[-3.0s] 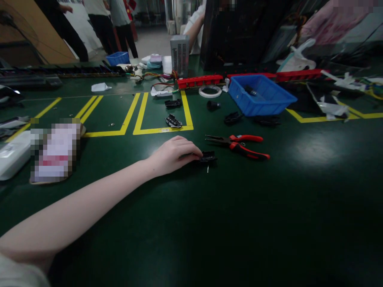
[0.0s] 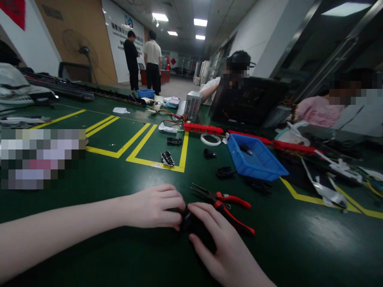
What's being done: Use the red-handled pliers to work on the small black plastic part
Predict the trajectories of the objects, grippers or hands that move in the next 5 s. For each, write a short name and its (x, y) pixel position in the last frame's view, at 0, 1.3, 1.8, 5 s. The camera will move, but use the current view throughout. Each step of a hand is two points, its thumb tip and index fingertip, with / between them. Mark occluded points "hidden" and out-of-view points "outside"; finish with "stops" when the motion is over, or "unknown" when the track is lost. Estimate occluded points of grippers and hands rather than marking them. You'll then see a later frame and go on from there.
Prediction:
small black plastic part: (186, 220) (174, 195) (171, 202) (170, 196)
left hand: (179, 225)/(178, 222) (171, 208)/(172, 200) (170, 214)/(171, 202) (171, 210)/(176, 200)
right hand: (197, 234)/(187, 208) (219, 205)/(228, 194) (212, 215)/(218, 199) unknown

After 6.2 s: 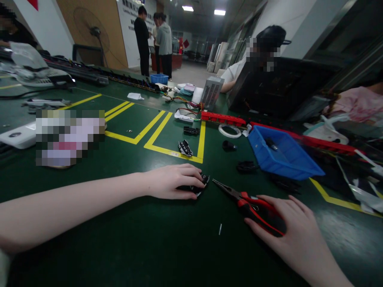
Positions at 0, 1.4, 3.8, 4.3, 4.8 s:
red-handled needle-nose pliers: (247, 203) (242, 226) (244, 221) (246, 218) (248, 217)
small black plastic part: (199, 186) (200, 195) stops
left hand: (193, 197)/(205, 189) (189, 197)/(203, 197) unknown
right hand: (247, 219)/(256, 197) (258, 236)/(258, 208) (255, 231)/(260, 207) (257, 228)/(262, 205) (260, 227)/(264, 204)

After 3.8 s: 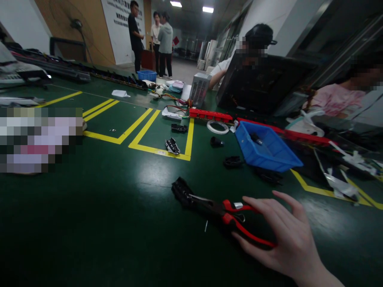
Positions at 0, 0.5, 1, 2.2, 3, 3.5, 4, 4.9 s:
small black plastic part: (183, 192) (183, 192) (183, 192) (182, 196) (181, 194) (182, 196) (185, 197) (187, 203)
right hand: (240, 224)/(244, 199) (241, 221)/(245, 197) (243, 220)/(247, 197) (239, 224)/(240, 199) (239, 220)/(237, 194) (239, 225)/(233, 201) (238, 228)/(233, 202) (248, 214)/(241, 193)

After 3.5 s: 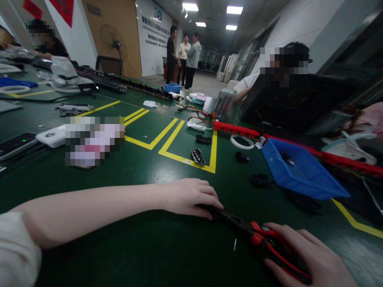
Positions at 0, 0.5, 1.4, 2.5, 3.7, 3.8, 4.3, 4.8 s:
red-handled needle-nose pliers: (259, 235) (258, 236) (264, 234) (276, 232) (190, 171) (190, 177) (188, 170) (200, 199)
small black plastic part: (211, 210) (215, 212) (219, 219) (217, 222) (220, 217) (216, 214) (210, 213) (221, 215)
left hand: (210, 218)/(223, 209) (213, 219)/(225, 209) (212, 221)/(231, 215) (212, 232)/(237, 215) (198, 153)/(206, 160) (203, 166)/(208, 167) (196, 181)/(209, 168) (197, 205)/(208, 192)
right hand: (271, 254)/(264, 225) (270, 256)/(263, 227) (283, 243)/(276, 218) (277, 242)/(274, 216) (213, 229)/(227, 220) (221, 225)/(227, 215) (229, 220)/(215, 202) (229, 226)/(231, 223)

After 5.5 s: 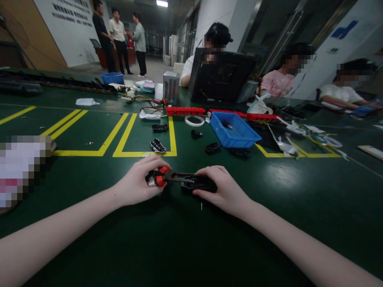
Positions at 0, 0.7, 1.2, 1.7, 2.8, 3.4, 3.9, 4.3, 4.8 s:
red-handled needle-nose pliers: (162, 177) (165, 181) stops
small black plastic part: (197, 183) (206, 189) (205, 192) stops
left hand: (163, 182)/(171, 171) (165, 183)/(172, 172) (164, 184)/(172, 174) (164, 185)/(170, 176) (163, 186)/(164, 183) (162, 187)/(164, 183) (162, 187)/(165, 182) stops
right hand: (194, 190)/(195, 178) (203, 197)/(202, 182) (202, 201)/(201, 184) (204, 199)/(201, 184) (207, 199)/(199, 184) (203, 200)/(202, 178) (197, 200)/(192, 180) stops

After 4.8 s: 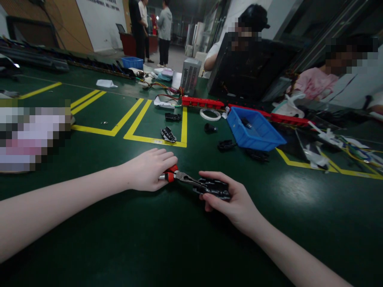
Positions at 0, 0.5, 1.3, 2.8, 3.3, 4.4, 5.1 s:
small black plastic part: (212, 189) (210, 187) (212, 189) (212, 194) (210, 192) (210, 195) (211, 198)
right hand: (202, 196)/(198, 173) (209, 186)/(197, 174) (212, 179)/(197, 174) (208, 186)/(193, 181) (207, 188)/(194, 179) (207, 189)/(193, 181) (206, 191)/(190, 187)

